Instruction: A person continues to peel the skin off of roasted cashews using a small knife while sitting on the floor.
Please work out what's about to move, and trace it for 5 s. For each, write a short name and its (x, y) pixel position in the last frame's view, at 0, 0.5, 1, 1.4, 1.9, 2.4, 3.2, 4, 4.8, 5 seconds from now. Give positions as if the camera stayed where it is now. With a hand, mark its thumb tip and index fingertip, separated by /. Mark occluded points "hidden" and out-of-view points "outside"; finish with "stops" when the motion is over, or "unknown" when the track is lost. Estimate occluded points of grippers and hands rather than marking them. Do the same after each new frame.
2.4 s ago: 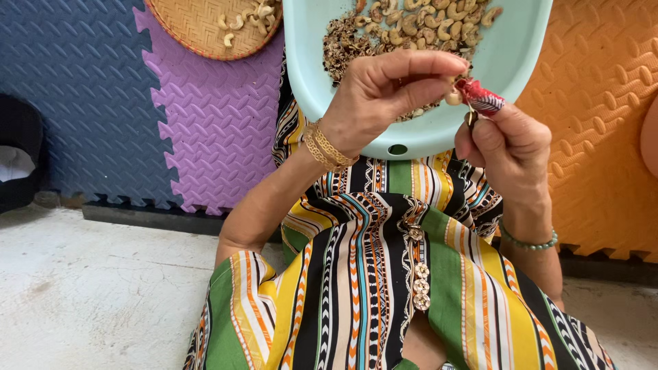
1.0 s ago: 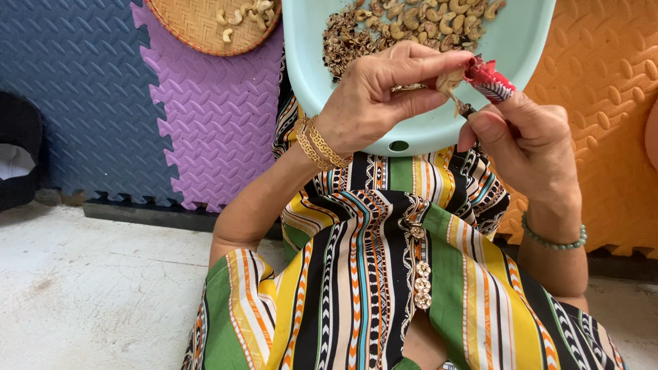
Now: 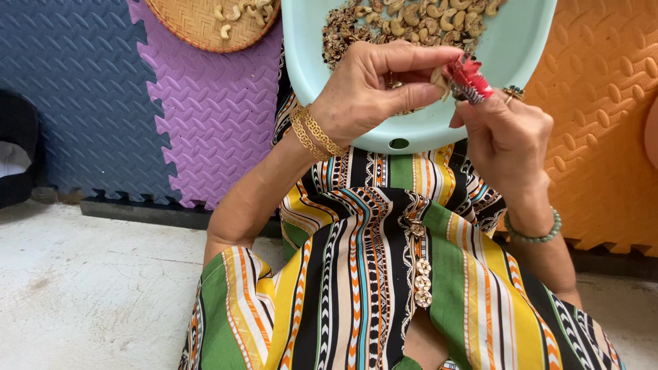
small black-handled knife: (459, 95) (463, 113) (461, 115) (463, 111) (462, 109) (461, 101) (459, 95) (456, 103) (446, 121) (447, 118)
pale cashew nut: (441, 80) (454, 86) (454, 86) (454, 83) (453, 83) (449, 74) (448, 68) (433, 65) (436, 85) (435, 82)
left hand: (441, 92)/(457, 54) (440, 105)/(466, 56) (440, 103)/(459, 64) (437, 100)/(457, 62) (437, 102)/(456, 65) (436, 96)/(448, 58) (435, 93)/(444, 55) (414, 77)/(427, 50) (423, 89)/(436, 57) (423, 97)/(435, 62)
right hand: (469, 101)/(457, 114) (476, 118)/(466, 75) (474, 121)/(461, 111) (475, 118)/(468, 83) (474, 117)/(465, 89) (469, 105)/(457, 121) (474, 104)/(452, 94) (464, 107)/(454, 72) (457, 128)/(458, 81) (459, 125)/(453, 87)

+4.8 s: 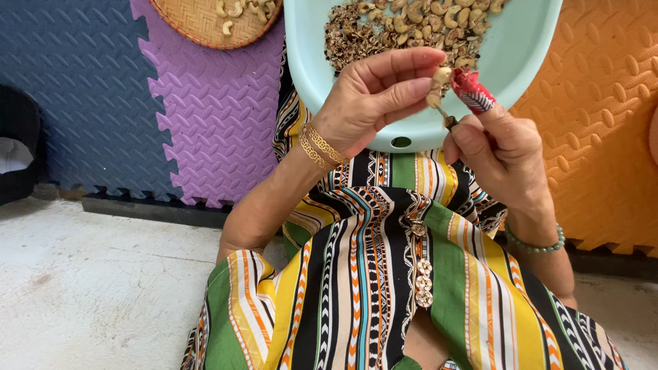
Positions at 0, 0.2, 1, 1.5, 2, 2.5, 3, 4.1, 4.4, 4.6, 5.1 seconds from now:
small black-handled knife: (448, 120) (450, 116) (454, 116) (453, 113) (450, 103) (473, 100) (456, 104) (477, 103) (470, 104) (458, 105) (461, 97)
left hand: (425, 87)/(439, 55) (426, 96)/(439, 59) (427, 107)/(449, 66) (427, 106)/(444, 69) (421, 104)/(437, 67) (427, 98)/(438, 59) (433, 94)/(444, 57) (435, 102)/(450, 67) (427, 96)/(448, 63) (430, 97)/(450, 61) (433, 93)/(448, 59)
right hand: (460, 127)/(462, 79) (461, 124)/(456, 86) (465, 120)/(462, 81) (461, 119)/(460, 80) (459, 112)/(451, 123) (478, 101)/(469, 78) (462, 112)/(465, 136) (483, 106)/(489, 89) (478, 109)/(470, 94) (464, 113)/(461, 76) (466, 105)/(464, 78)

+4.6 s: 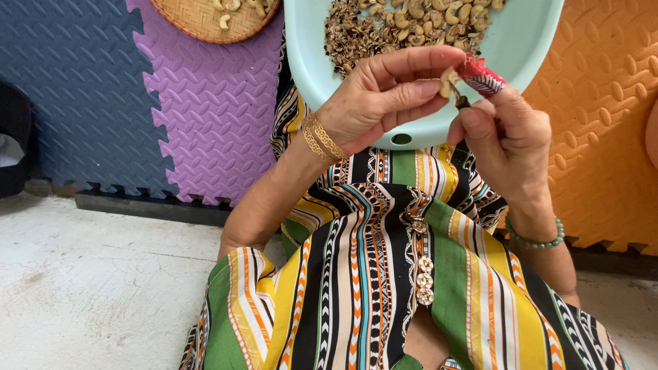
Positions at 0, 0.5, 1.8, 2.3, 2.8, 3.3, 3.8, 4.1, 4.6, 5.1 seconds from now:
small black-handled knife: (461, 101) (464, 93) (463, 94) (464, 98) (468, 91) (477, 81) (501, 80) (455, 93) (487, 82) (511, 75)
pale cashew nut: (447, 82) (451, 81) (451, 80) (453, 75) (452, 80) (441, 77) (422, 61) (411, 51) (421, 52) hidden
left hand: (434, 92)/(455, 56) (436, 89)/(451, 54) (451, 93)/(449, 43) (450, 92)/(450, 45) (452, 94)/(447, 49) (420, 95)/(442, 56) outside (388, 72)/(406, 29) (404, 64)/(422, 32) unknown
right hand: (467, 109)/(465, 71) (469, 101)/(467, 74) (473, 103)/(462, 126) (468, 106)/(466, 74) (473, 96)/(467, 86) (479, 82)/(469, 54) (508, 88)/(497, 61) (459, 105)/(451, 75) (493, 87)/(480, 55) (500, 87)/(510, 88)

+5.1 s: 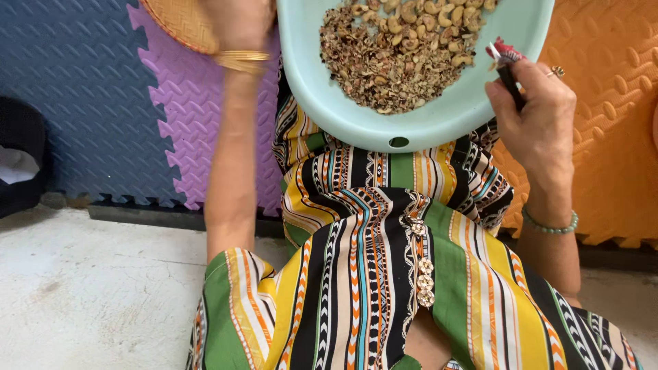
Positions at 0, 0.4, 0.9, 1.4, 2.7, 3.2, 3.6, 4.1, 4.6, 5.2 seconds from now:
small black-handled knife: (506, 74) (525, 67) (489, 84) (483, 88) (480, 74) (490, 79) (469, 86) (470, 82) (474, 83) (460, 85)
roasted cashew nut: hidden hidden (479, 56) (477, 59) (467, 60) (457, 55) (449, 59) (447, 63) (438, 53) (442, 64)
right hand: (495, 87)/(506, 88) (512, 76)/(521, 79) (495, 95)/(490, 73) (489, 98)/(478, 76) (488, 82)/(473, 74) (496, 83)/(500, 39) (478, 93)/(463, 111) (478, 89)/(468, 63) (478, 91)/(478, 53) (470, 92)/(455, 88)

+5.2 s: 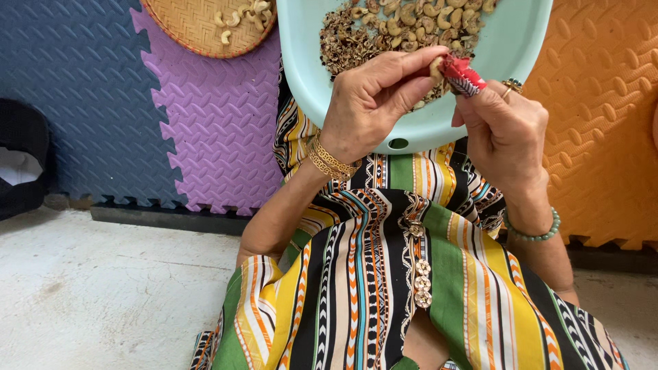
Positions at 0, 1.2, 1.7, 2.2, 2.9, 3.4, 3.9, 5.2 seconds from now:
small black-handled knife: (455, 88) (456, 93) (453, 94) (458, 90) (456, 97) (460, 92) (479, 86) (459, 87)
left hand: (432, 84)/(442, 51) (421, 76)/(441, 40) (438, 92)/(449, 48) (438, 98)/(447, 56) (440, 100)/(443, 60) (440, 100)/(444, 59) (435, 96)/(452, 57) (435, 88)/(444, 44)
right hand: (466, 95)/(451, 92) (462, 100)/(455, 80) (464, 100)/(449, 101) (464, 95)/(455, 74) (466, 101)/(455, 79) (467, 96)/(459, 117) (484, 88)/(470, 64) (466, 94)/(456, 68)

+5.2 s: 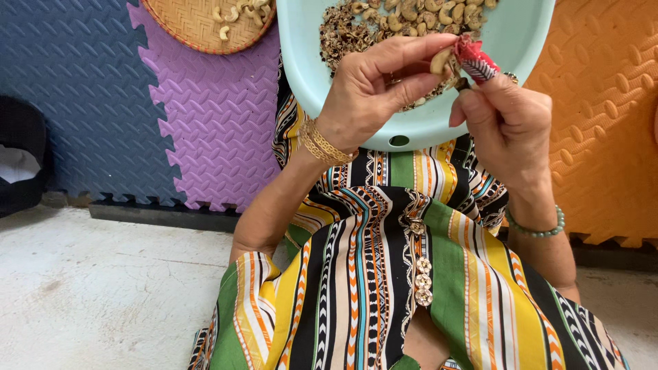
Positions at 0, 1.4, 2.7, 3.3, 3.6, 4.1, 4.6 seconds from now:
small black-handled knife: (462, 83) (471, 91) (461, 92) (461, 90) (464, 86) (465, 99) (452, 105)
roasted cashew nut: (443, 63) (441, 66) (441, 73) (436, 68) stops
left hand: (437, 84)/(447, 38) (424, 69)/(441, 38) (440, 92)/(438, 59) (435, 84)/(433, 53) (432, 86)/(434, 53) (419, 80)/(432, 39) (423, 89)/(441, 40)
right hand: (468, 90)/(458, 63) (480, 93)/(477, 70) (468, 99)/(453, 100) (466, 98)/(459, 72) (469, 90)/(465, 69) (474, 101)/(471, 77) (461, 113)/(458, 80)

